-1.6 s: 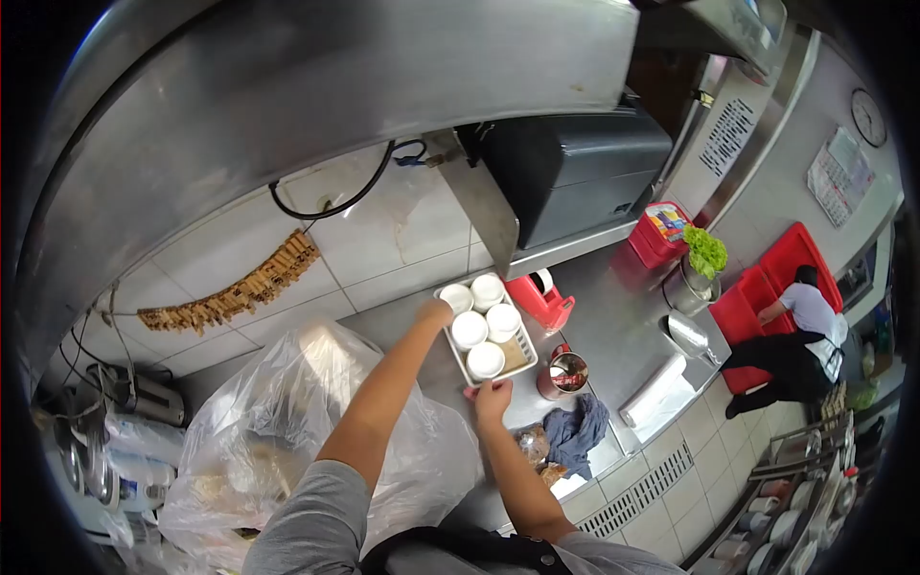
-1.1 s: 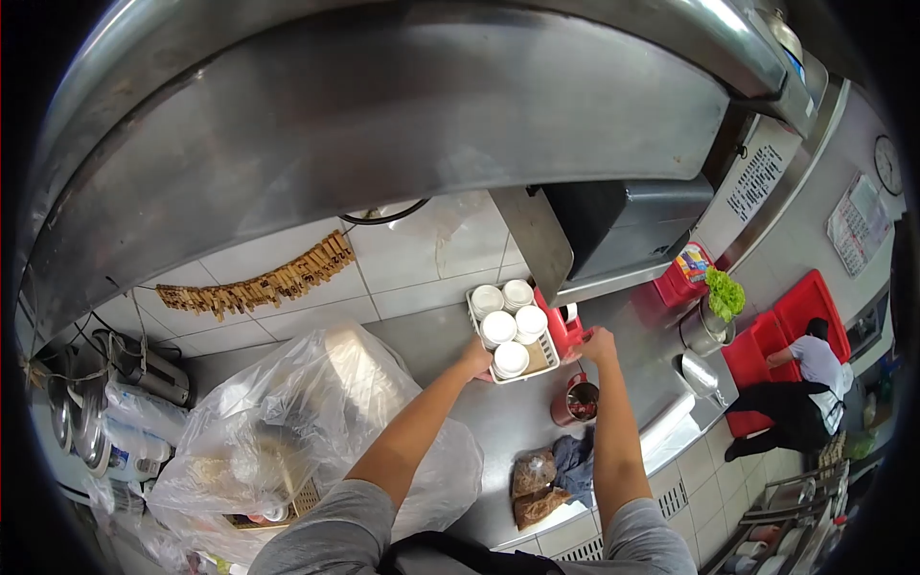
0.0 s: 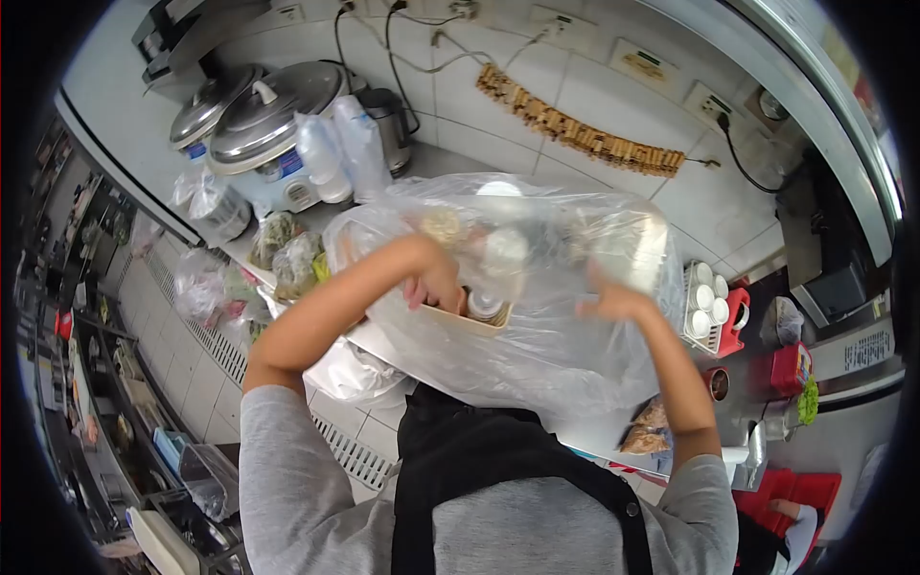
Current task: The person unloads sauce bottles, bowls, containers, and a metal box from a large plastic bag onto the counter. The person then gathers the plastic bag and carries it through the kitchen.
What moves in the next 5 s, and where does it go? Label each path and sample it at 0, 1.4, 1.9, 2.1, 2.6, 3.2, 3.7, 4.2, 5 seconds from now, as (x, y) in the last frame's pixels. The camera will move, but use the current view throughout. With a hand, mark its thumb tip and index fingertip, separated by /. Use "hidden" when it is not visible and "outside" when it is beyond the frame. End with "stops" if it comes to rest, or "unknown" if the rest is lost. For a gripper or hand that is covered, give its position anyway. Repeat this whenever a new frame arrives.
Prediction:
beige basket of sauce bottles: (471, 287) (502, 325) (551, 374) (606, 448) (679, 518) (733, 378) (670, 344) (666, 344) (658, 268)
large clear plastic bag: (517, 295) (513, 291) (513, 291) (513, 291) (513, 291) (513, 291) (513, 291) (497, 302) (478, 285)
left hand: (450, 308)/(426, 298) (437, 267)/(434, 262) (503, 307)/(492, 320) (597, 372)/(584, 375) (723, 443)/(705, 442) (759, 308)/(746, 302) (688, 291)/(679, 288) (638, 284)/(635, 270) (611, 261)/(613, 242)
right hand: (579, 311)/(590, 257) (552, 355)/(551, 346) (605, 427)/(611, 414) (640, 507)/(648, 499) outside (729, 441)/(738, 437) (660, 393)/(670, 389) (653, 392)/(659, 390) (688, 304)/(689, 304)

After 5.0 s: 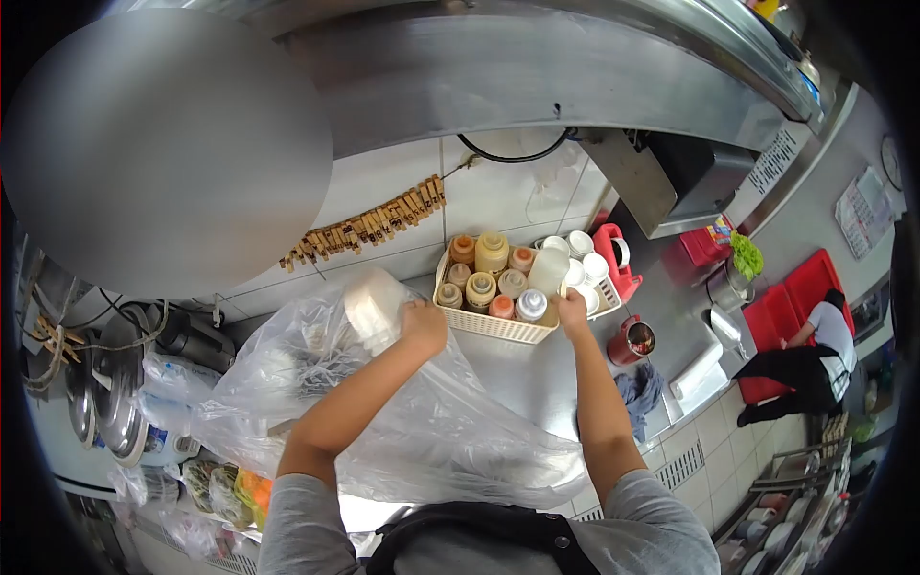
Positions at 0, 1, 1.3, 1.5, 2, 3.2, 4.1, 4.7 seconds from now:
beige basket of sauce bottles: (499, 287) (504, 269) stops
large clear plastic bag: (374, 395) (383, 387) (376, 361) (370, 347) (381, 374) (381, 374) (381, 374) (353, 402)
stack of cream square dishes: (374, 308) (374, 308) (374, 308) (376, 331) (377, 358) (570, 344) (558, 354) (558, 354)
metal pot with white bowl and utensils: hidden hidden (335, 370) (335, 370) (335, 370) (414, 397) (577, 515) (545, 446)
left hand: (440, 337)/(431, 314) (415, 481)/(398, 464) (287, 319)/(272, 287) (304, 319)/(299, 283) (340, 337)/(341, 323) (394, 422)/(391, 432) (526, 496)/(526, 486) (399, 480)/(395, 444)
right hand: (553, 298)/(554, 296) (444, 446)/(435, 440) (400, 308)/(413, 270) (380, 369)/(357, 311) (395, 391)/(391, 340) (592, 347)/(582, 350) (602, 520)/(606, 503) (562, 465)/(570, 461)

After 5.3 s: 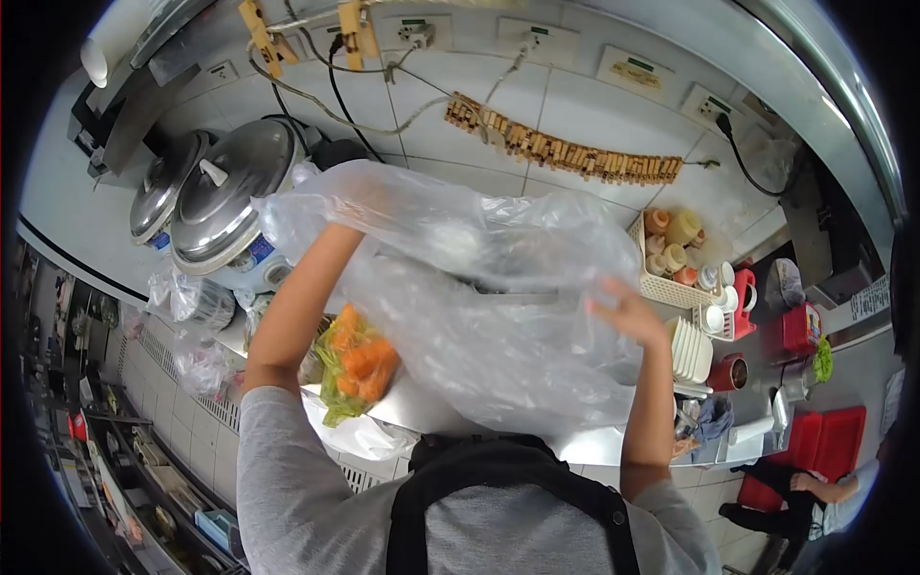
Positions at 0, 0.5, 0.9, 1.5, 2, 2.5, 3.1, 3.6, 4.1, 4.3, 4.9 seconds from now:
large clear plastic bag: (467, 295) (494, 299) (501, 306) (501, 306) (501, 306) (501, 306) (501, 306) (501, 306) (501, 306) (501, 306) (498, 291)
squeeze bottle of dark sauce: (551, 244) (551, 244) (551, 244) (551, 244) (551, 244) (600, 257) (698, 310) (705, 315) stops
squeeze bottle of reddish-brown sauce: (525, 246) (525, 246) (525, 246) (525, 246) (525, 246) (528, 274) (678, 278) (689, 309) stops
jar with white lid: (453, 261) (453, 261) (453, 261) (453, 261) (453, 261) (453, 261) (453, 261) (453, 261) (453, 261) (454, 261) (492, 249)
rectangular metal box: (525, 295) (525, 295) (525, 295) (486, 286) (478, 298) stops
left hand: (396, 206)/(389, 191) (396, 280)/(390, 269) (519, 310)/(519, 306) (528, 317)/(526, 315) (524, 331)/(519, 330) (538, 287)/(520, 255) (684, 277)/(666, 247) (695, 317)/(686, 300) (553, 260)/(524, 233) (479, 278)/(434, 247) (508, 283)/(484, 221)
right hand: (590, 305)/(598, 282) (562, 228)/(555, 223) (555, 247)/(553, 246) (556, 261)/(556, 250) (566, 275)/(574, 247) (592, 266)/(617, 242) (686, 313)/(708, 299) (699, 307)/(723, 303) (609, 286)/(627, 302) (511, 293)/(530, 294) (559, 332)/(577, 326)

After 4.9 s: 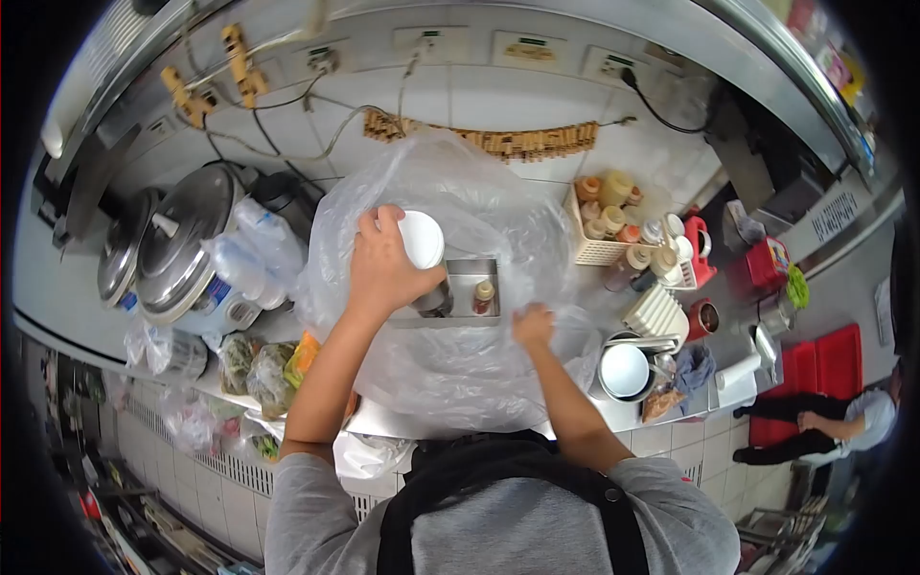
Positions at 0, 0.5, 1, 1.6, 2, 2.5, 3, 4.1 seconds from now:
large clear plastic bag: (446, 287) (435, 292) (442, 292) (446, 308) (446, 308) (446, 308) (446, 308) (439, 302)
jar with white lid: (415, 243) (623, 283) (606, 298) stops
small dark glass jar: (434, 299) (434, 299) (434, 299) (429, 302) (428, 303) (420, 300) (535, 332) (550, 387)
small sauce bottle with cream cap: (483, 298) (483, 298) (483, 298) (483, 298) (483, 298) (483, 298) (482, 297) (594, 348)
left hand: (431, 268)/(397, 216) (632, 309)/(624, 256) (597, 323)/(592, 299) (406, 287)/(404, 285) (412, 283)/(408, 271) (402, 289)/(397, 282) (484, 324)/(465, 300) (602, 361)/(597, 342)
right hand: (513, 314)/(530, 306) (484, 358)/(491, 337) (494, 370)/(509, 357) (433, 303)/(435, 295) (434, 303)/(433, 295) (415, 319)/(436, 295) (528, 355)/(548, 312) (490, 407)/(485, 365)

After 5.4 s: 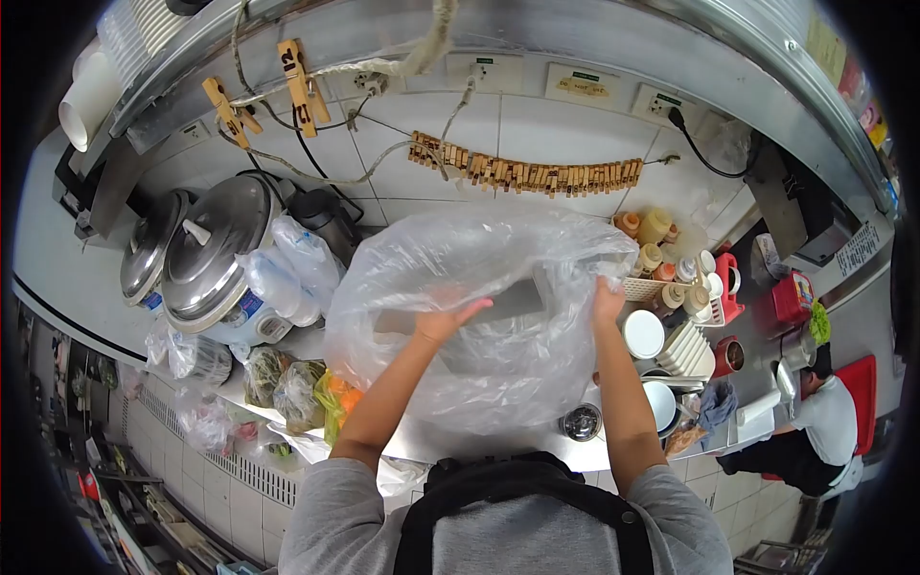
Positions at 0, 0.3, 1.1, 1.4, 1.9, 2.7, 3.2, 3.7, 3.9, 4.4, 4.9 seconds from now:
large clear plastic bag: (474, 323) (456, 295) (452, 358) (457, 353) (433, 342) (425, 369) (422, 367) (510, 319) (515, 312) (492, 372) (536, 420)
rectangular metal box: (463, 306) (497, 285) (677, 264) (689, 264) (679, 236) (508, 287) (468, 260) stops
left hand: (493, 305)/(472, 292) (466, 298)/(436, 288) (684, 186)/(649, 230) (704, 181)/(649, 228) (694, 183)/(642, 215) (554, 325)/(531, 305) (523, 288)/(510, 279) (470, 305)/(450, 229) (448, 413)/(403, 344) (445, 379)/(448, 363) (455, 411)/(438, 375)
right hand: (599, 276)/(605, 274) (577, 233)/(590, 218) (455, 431)/(452, 424) (455, 431)/(459, 425) (458, 393)/(459, 355) (465, 438)/(460, 438) (477, 445)/(479, 432) (577, 347)/(557, 338) (574, 358)/(554, 348) (550, 390)/(535, 380) (499, 467)/(539, 393)

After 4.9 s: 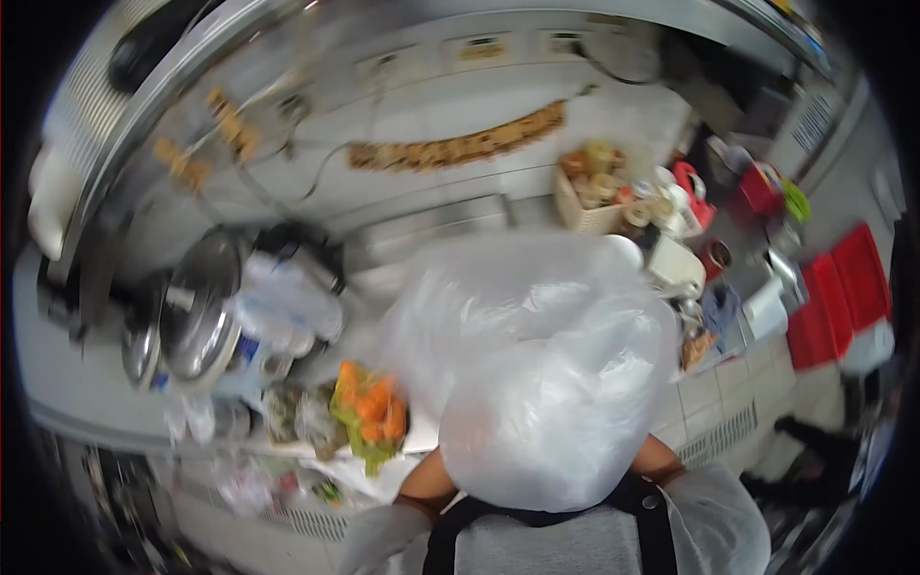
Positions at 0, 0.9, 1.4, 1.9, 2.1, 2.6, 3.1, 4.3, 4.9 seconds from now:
large clear plastic bag: (539, 367) (778, 484) (813, 453) (846, 377) (856, 363) (827, 455) (803, 502) outside outside
left hand: (457, 379)/(430, 350) (793, 457)/(794, 437) (808, 437)/(813, 431) (840, 380)/(842, 381) (855, 379)/(856, 377) (867, 361)/(869, 365) (848, 443)/(857, 472) outside outside
right hand: (511, 416)/(521, 328) (771, 479)/(770, 455) (807, 464)/(801, 453) (855, 383)/(849, 383) (854, 376)/(852, 373) (823, 471)/(821, 478) (794, 507)/(787, 513) outside outside

